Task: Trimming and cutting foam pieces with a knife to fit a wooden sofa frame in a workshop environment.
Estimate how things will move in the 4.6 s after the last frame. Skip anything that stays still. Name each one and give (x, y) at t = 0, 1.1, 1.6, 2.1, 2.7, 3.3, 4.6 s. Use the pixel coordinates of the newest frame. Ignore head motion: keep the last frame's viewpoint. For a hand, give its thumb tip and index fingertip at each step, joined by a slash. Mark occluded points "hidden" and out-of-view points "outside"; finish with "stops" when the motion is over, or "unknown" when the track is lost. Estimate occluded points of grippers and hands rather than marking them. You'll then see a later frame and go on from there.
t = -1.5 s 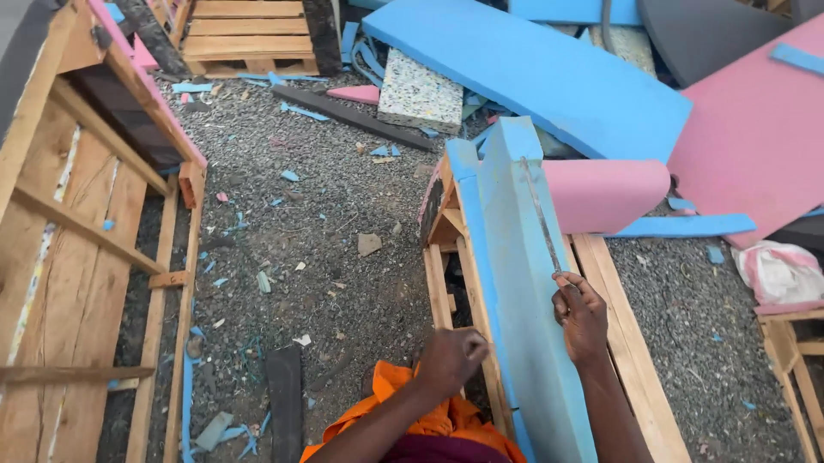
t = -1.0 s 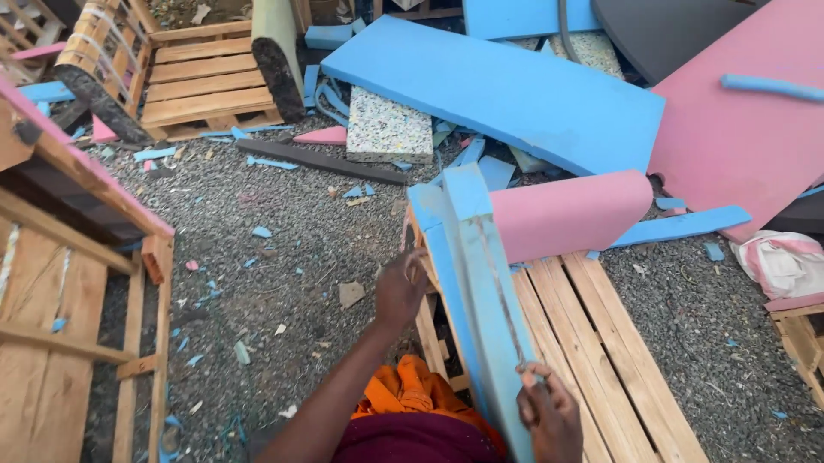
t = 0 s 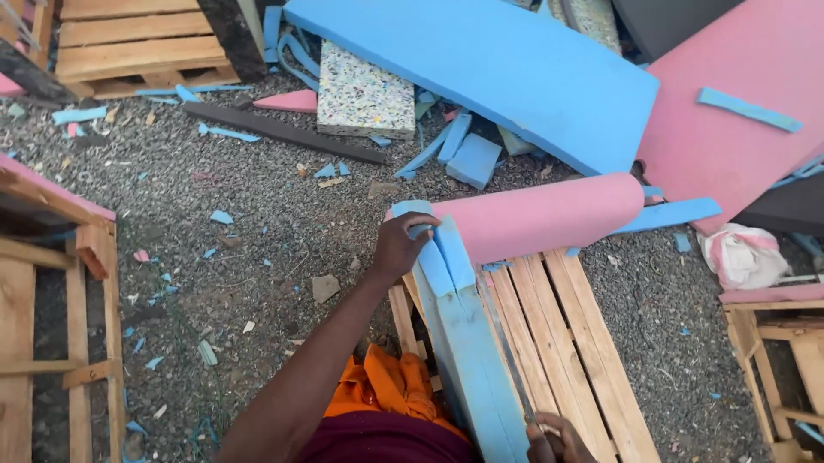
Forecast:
long knife: hidden (440, 273) (458, 305) (466, 316) (478, 326) (477, 333) (506, 369)
left hand: (434, 228)/(438, 222) (409, 242)/(433, 221) (405, 246)/(431, 221) (404, 250)/(435, 221) (452, 256)/(449, 240) (456, 292)/(470, 279) (460, 296)/(479, 273)

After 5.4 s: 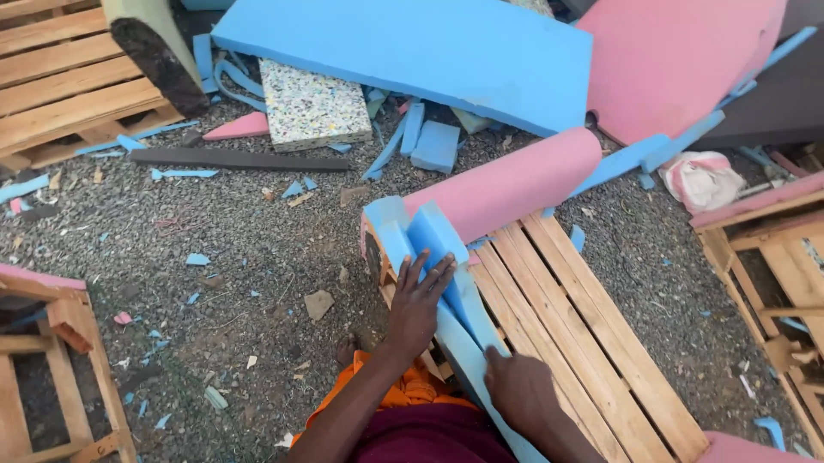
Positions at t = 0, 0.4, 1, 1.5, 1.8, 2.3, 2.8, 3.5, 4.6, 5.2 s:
long knife: (479, 343) (469, 350) (501, 392) (505, 392) (504, 395) (483, 372) (509, 403) (530, 441) outside outside
long blue foam slab: (479, 350) (470, 353) (476, 360) (477, 364) (501, 395) (505, 410) (505, 398) (510, 414) (507, 417) (532, 439)
left hand: (426, 288)/(455, 262) (414, 293)/(452, 266) (410, 296)/(454, 266) (428, 292)/(451, 269) (487, 340)/(477, 339) (462, 345)/(491, 330) (447, 356)/(496, 330) (452, 348)/(501, 331) (439, 357)/(496, 327) (548, 437)/(537, 431)
right hand: (491, 373)/(497, 364) (482, 385)/(489, 371) (510, 418)/(516, 411) (516, 425)/(517, 405) (509, 418)/(519, 408) (509, 407)/(507, 381) (520, 430)/(528, 423) (539, 458)/(549, 452) outside outside

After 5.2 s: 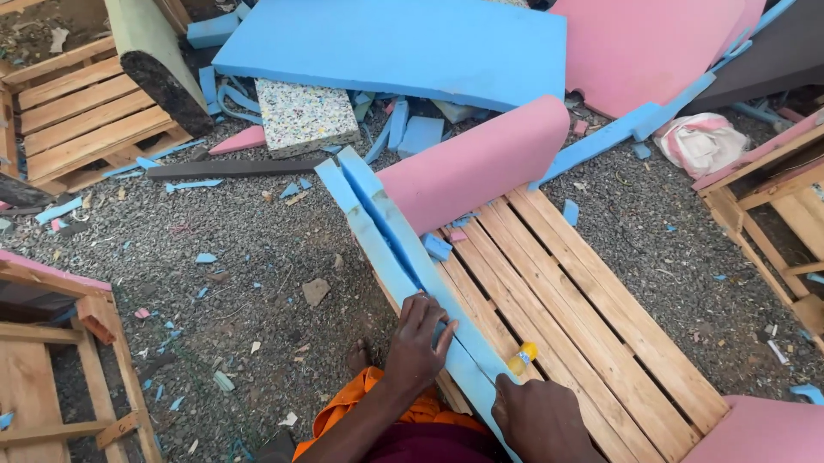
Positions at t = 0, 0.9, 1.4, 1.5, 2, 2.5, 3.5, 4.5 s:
long knife: (483, 372) (500, 386) (510, 400) (524, 421) (527, 425) (535, 425) (538, 447) outside
long blue foam slab: (444, 324) (455, 337) (457, 333) (456, 333) (459, 336) (486, 362) (479, 393) (497, 405)
left hand: (459, 321)/(449, 317) (442, 328)/(477, 303) (435, 334)/(479, 300) (435, 334)/(479, 301) (437, 336)/(479, 299) (519, 382)/(501, 386) (471, 397)/(514, 374) (453, 399)/(517, 363)
right hand: (499, 402)/(513, 399) (512, 401)/(527, 402) (523, 412)/(537, 419) (544, 439)/(558, 444) (555, 449)/(570, 461) (549, 453)/(562, 456) outside outside

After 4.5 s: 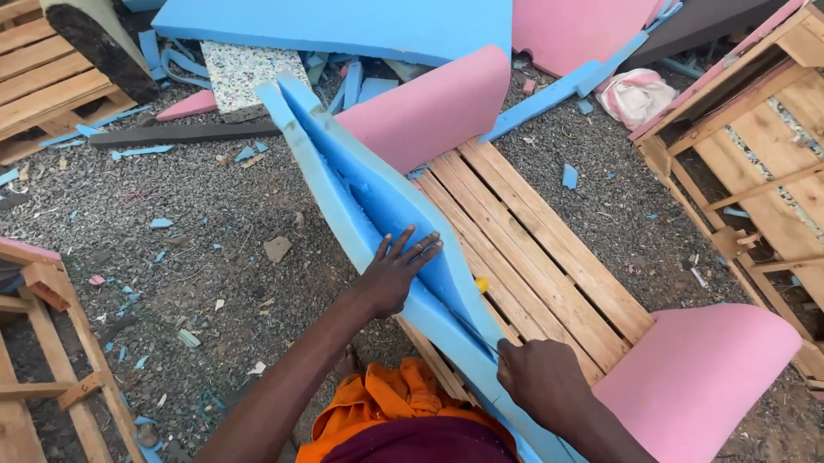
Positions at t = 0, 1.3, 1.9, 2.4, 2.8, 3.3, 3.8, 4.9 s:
long knife: (487, 346) (505, 376) (500, 362) (496, 361) (501, 369) (515, 390) (528, 391) (421, 150)
long blue foam slab: (425, 283) (415, 283) (408, 283) (402, 283) (405, 282) (403, 291) (407, 313) (391, 262)
left hand: (387, 284)/(440, 245) (387, 290)/(444, 240) (386, 292)/(447, 238) (383, 309)/(452, 237) (389, 295)/(454, 239) (383, 300)/(453, 238) (405, 270)/(453, 245) (408, 285)/(447, 258)
right hand: (501, 364)/(513, 366) (517, 394)/(517, 387) (503, 374)/(510, 390) (503, 374)/(508, 380) (501, 378)/(506, 393) (522, 401)/(524, 415) (548, 417)/(565, 442) (427, 191)/(428, 204)

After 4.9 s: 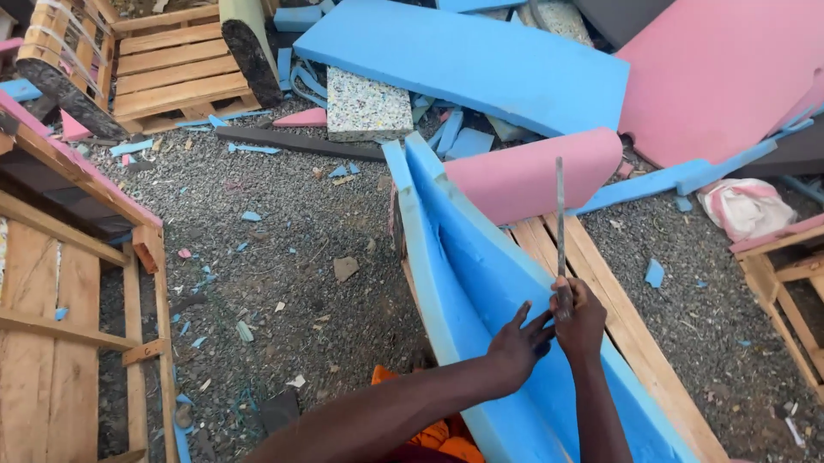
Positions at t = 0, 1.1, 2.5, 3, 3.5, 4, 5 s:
long knife: (561, 238) (492, 263) (441, 221) (445, 243) (440, 229) (444, 215) (491, 199)
long blue foam slab: (489, 334) (475, 282) (465, 271) (456, 277) (457, 274) (439, 265) (468, 366)
left hand: (504, 365)/(550, 349) (416, 183)/(452, 166) (418, 182)/(449, 166) (413, 181)/(448, 164) (409, 182)/(453, 163) (398, 181)/(409, 130) (425, 268)/(429, 264)
right hand: (559, 281)/(551, 291) (501, 287)/(508, 291) (445, 230)/(445, 238) (458, 259)/(458, 268) (457, 260)/(455, 248) (452, 248)/(456, 243) (480, 230)/(477, 240)

